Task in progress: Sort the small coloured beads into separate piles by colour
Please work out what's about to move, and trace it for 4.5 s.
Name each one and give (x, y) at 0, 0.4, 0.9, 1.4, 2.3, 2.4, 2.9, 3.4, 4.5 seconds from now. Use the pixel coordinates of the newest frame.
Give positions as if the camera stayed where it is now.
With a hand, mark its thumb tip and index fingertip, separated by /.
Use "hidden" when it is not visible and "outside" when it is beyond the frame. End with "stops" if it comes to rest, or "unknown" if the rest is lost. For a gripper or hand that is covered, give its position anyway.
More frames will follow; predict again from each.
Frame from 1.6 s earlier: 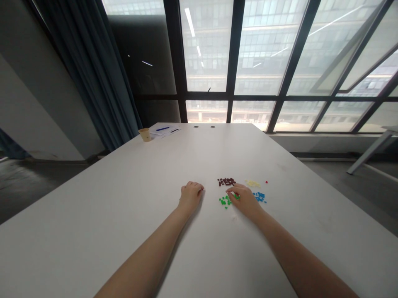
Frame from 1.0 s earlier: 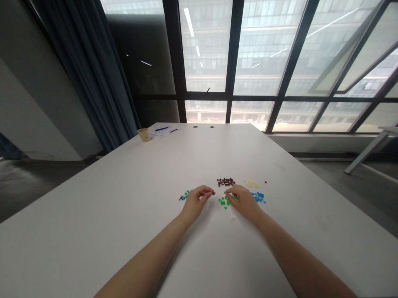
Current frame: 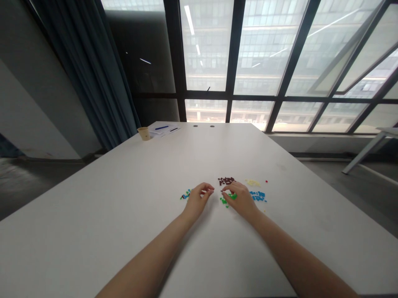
dark brown bead: (222, 191) (219, 180) hidden hidden hidden hidden hidden hidden hidden
left hand: (212, 190)/(214, 190) (202, 184)/(203, 183) (193, 180)/(196, 179) (201, 191)/(202, 193) (197, 188)/(199, 192) (196, 189)/(199, 191) (213, 193)/(214, 192) (216, 195)/(217, 195) (201, 194)/(205, 197)
right hand: (225, 192)/(223, 192) (221, 180)/(221, 181) (225, 178)/(223, 180) (235, 190)/(232, 191) (235, 192)/(233, 194) (235, 193)/(232, 195) (233, 194)/(229, 194) (225, 196)/(222, 193) (233, 173)/(232, 175)

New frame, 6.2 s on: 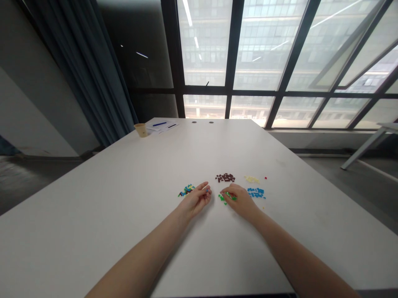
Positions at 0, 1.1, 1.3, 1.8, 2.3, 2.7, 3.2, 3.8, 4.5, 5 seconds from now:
left hand: (209, 189)/(206, 183) (204, 182)/(218, 183) (204, 182)/(217, 183) (205, 181)/(218, 182) (207, 182)/(219, 182) (207, 181)/(220, 182) (202, 178)/(213, 179) (198, 179)/(200, 176) (186, 174)/(186, 172) (187, 175)/(188, 174)
right hand: (224, 194)/(220, 195) (218, 200)/(211, 197) (218, 199)/(213, 196) (216, 200)/(213, 199) (214, 202)/(212, 200) (215, 202)/(212, 198) (247, 182)/(244, 181) (270, 195)/(268, 194) (275, 200)/(276, 200) (268, 191)/(268, 192)

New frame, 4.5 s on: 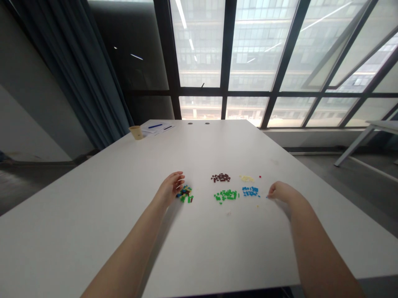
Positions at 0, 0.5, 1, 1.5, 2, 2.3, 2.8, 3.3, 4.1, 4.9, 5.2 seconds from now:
left hand: (182, 176)/(181, 174) (183, 176)/(183, 175) (189, 188)/(192, 192) (201, 185)/(202, 185) (210, 196)/(211, 188) (210, 197)/(209, 196) (213, 197)/(210, 194) (211, 195)/(209, 194) (181, 182)/(186, 181) (186, 185)/(188, 186) (199, 186)/(199, 182)
right hand: (270, 198)/(270, 198) (263, 190)/(263, 190) (251, 183)/(251, 186) (248, 178)/(249, 181) (240, 183)/(240, 185) (235, 185)/(233, 186) (215, 194)/(212, 194) (216, 191)/(215, 193) (233, 184)/(230, 184) stops

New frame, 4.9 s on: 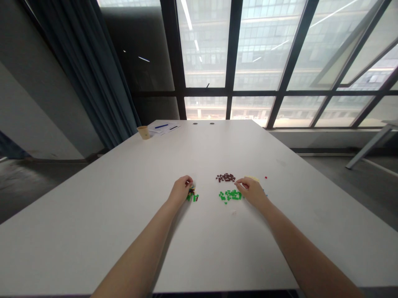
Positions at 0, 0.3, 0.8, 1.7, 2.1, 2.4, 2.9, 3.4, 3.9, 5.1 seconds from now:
blue bead: hidden (205, 182) (211, 187) (232, 184) (248, 191) (248, 192) hidden hidden hidden hidden
left hand: (192, 184)/(194, 185) (204, 185)/(205, 181) (210, 189)/(209, 185) (217, 195)/(213, 185) (217, 194)/(214, 185) (217, 194)/(214, 185) (209, 186)/(208, 180) (193, 186)/(197, 186) (193, 185)/(196, 186) (217, 196)/(217, 184)
right hand: (237, 183)/(235, 186) (236, 184)/(234, 186) (231, 188)/(228, 188) (235, 188)/(231, 188) (252, 192)/(247, 192) (250, 192)/(247, 190) (255, 190)/(253, 190) (249, 180)/(251, 186) (248, 181)/(250, 188) (222, 195)/(217, 195)

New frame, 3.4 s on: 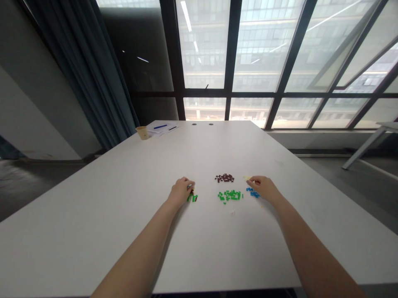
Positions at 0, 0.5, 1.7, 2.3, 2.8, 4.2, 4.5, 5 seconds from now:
pale yellow bead: hidden hidden (217, 195) (251, 177) (256, 180) hidden hidden hidden
left hand: (192, 187)/(195, 186) (192, 186)/(195, 187) (216, 196)/(216, 184) (214, 195)/(214, 183) (212, 193)/(212, 181) (209, 189)/(210, 188) (212, 191)/(212, 183) (213, 194)/(216, 185)
right hand: (248, 181)/(250, 186) (246, 182)/(249, 189) (221, 196)/(216, 195) (252, 177)/(251, 178) (259, 181)/(257, 180) (236, 186)/(234, 188) (233, 188)/(231, 190) (222, 194)/(217, 192)

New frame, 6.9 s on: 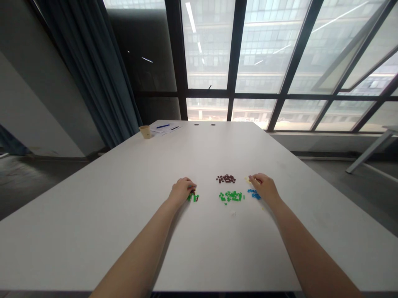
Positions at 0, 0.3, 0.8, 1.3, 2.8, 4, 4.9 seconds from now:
pale yellow bead: hidden hidden (211, 190) (214, 193) (259, 178) hidden hidden
left hand: (193, 188)/(197, 188) (193, 187)/(195, 190) (209, 188)/(208, 185) (212, 197)/(213, 187) (215, 196)/(215, 189) (193, 189)/(195, 188) (212, 192)/(215, 183)
right hand: (251, 177)/(250, 182) (250, 177)/(250, 183) (247, 178)/(248, 185) (235, 185)/(231, 185) (262, 179)/(259, 177) (241, 183)/(250, 192) (227, 192)/(231, 199)

